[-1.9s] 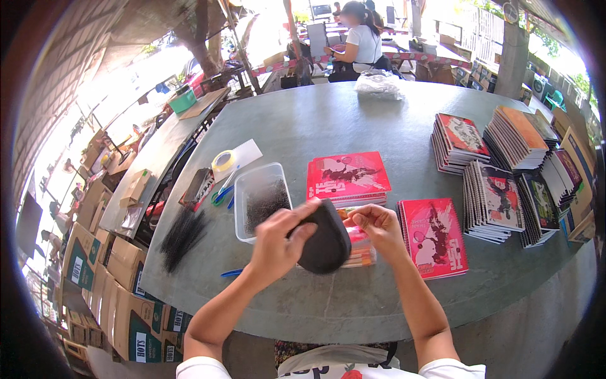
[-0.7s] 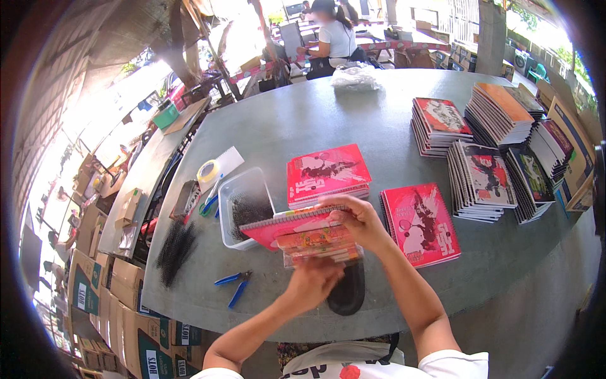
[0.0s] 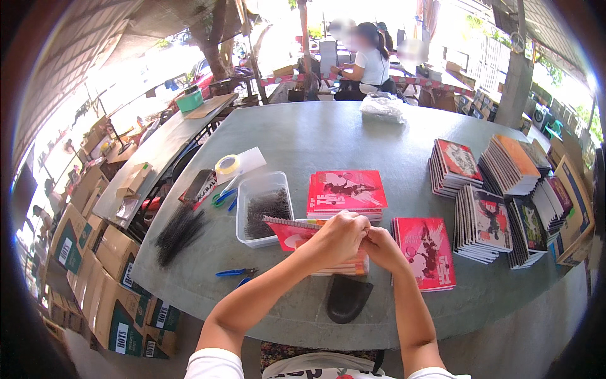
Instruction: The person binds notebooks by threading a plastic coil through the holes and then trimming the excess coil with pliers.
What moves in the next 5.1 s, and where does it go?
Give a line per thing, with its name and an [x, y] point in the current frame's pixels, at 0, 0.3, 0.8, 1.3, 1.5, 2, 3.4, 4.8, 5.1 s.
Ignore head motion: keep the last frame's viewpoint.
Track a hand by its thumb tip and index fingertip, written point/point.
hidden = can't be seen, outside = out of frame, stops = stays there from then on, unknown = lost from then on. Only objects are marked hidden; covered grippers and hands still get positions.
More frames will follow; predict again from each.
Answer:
blue-handled pliers: [241, 276] [241, 276] [246, 265] [249, 233] [254, 225] [251, 238] [225, 271] stops
pink spiral notebook: [301, 234] [306, 231] [314, 228] [312, 229] [314, 227] [315, 228] [425, 253] stops
batch of unbound pink notebooks: [347, 190] [347, 190] [347, 190] [347, 190] [347, 190] [347, 190] [346, 188] [318, 227] [317, 231]
left hand: [361, 235]/[363, 229] [361, 241]/[358, 232] [248, 276]/[248, 263] [269, 238]/[270, 245] [272, 227]/[268, 233] [267, 227]/[280, 232] [251, 298]/[248, 288] [297, 251]/[285, 227] [205, 238]/[196, 229]
right hand: [355, 240]/[352, 236] [359, 237]/[358, 222] [277, 215]/[281, 207] [276, 217]/[278, 212] [279, 210]/[285, 206] [281, 208]/[289, 205] [342, 220]/[330, 191] [307, 233]/[304, 210] [341, 226]/[343, 183]

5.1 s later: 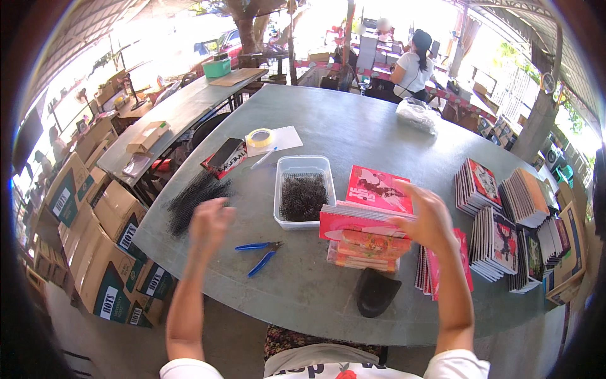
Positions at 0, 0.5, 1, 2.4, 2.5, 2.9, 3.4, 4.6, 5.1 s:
black rubber pad: [376, 293] [376, 293] [376, 293] [376, 293] [376, 293] [376, 293] [376, 293] [376, 293] [328, 273]
batch of unbound pink notebooks: [365, 223] [366, 220] [371, 229] [378, 209] stops
pink spiral notebook: hidden hidden hidden [369, 226] [369, 225] [370, 226] [371, 227] [368, 224] [357, 229]
black plastic coil: hidden hidden [186, 204] [299, 212] [270, 277] [304, 224] [310, 217] hidden hidden
left hand: [231, 212]/[221, 200] [176, 233]/[171, 233] [182, 223]/[174, 218] [310, 215]/[308, 209] [311, 219]/[308, 211] [312, 218]/[313, 217] [317, 215]/[316, 208] [322, 247]/[316, 243] [322, 272]/[311, 241]
right hand: [389, 221]/[399, 180] [416, 216]/[410, 212] [341, 238]/[331, 220] [330, 221]/[327, 214] [330, 216]/[329, 209] [330, 219]/[328, 212] [325, 219]/[324, 215] [316, 211]/[321, 201] [370, 225]/[377, 222]

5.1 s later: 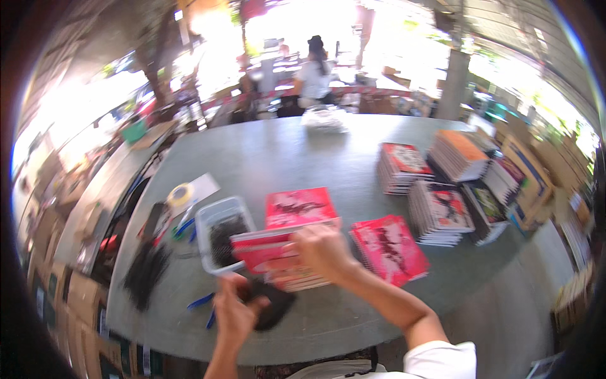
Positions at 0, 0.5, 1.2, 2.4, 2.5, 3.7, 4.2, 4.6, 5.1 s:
black rubber pad: [268, 304] [244, 274] [258, 259] [299, 250] [297, 253] [319, 315] stops
blue-handled pliers: [204, 306] [204, 306] [204, 306] [204, 306] [204, 306] [204, 306] [204, 306] [204, 306] [217, 295]
pink spiral notebook: [282, 256] [284, 251] [286, 247] [283, 244] [284, 244] [299, 250] [284, 254] [283, 255] [298, 246]
black plastic coil: hidden hidden [206, 266] [278, 233] [279, 233] [302, 244] [283, 247] [284, 245] [296, 235]
left hand: [267, 304]/[245, 279] [235, 276]/[229, 256] [247, 258]/[247, 238] [268, 238]/[269, 217] [275, 240]/[278, 221] [295, 249]/[298, 238] [336, 245]/[334, 236] [331, 251]/[331, 242] [217, 310]/[214, 295]
right hand: [293, 249]/[299, 243] [294, 245]/[285, 240] [298, 249]/[290, 243] [325, 230]/[318, 236] [328, 229]/[319, 237] [329, 242]/[324, 236] [333, 247]/[331, 240] [334, 246]/[331, 235] [245, 249]/[252, 244]

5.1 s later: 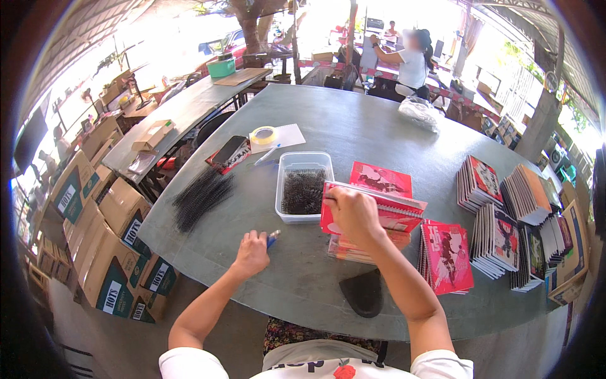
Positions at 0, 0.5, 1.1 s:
blue-handled pliers: [271, 240] [318, 211] [315, 206]
left hand: [264, 255]/[267, 239] [320, 221]/[318, 225] [318, 216]/[310, 215]
right hand: [325, 204]/[334, 201] [331, 199]/[339, 195] [337, 197]/[341, 194]

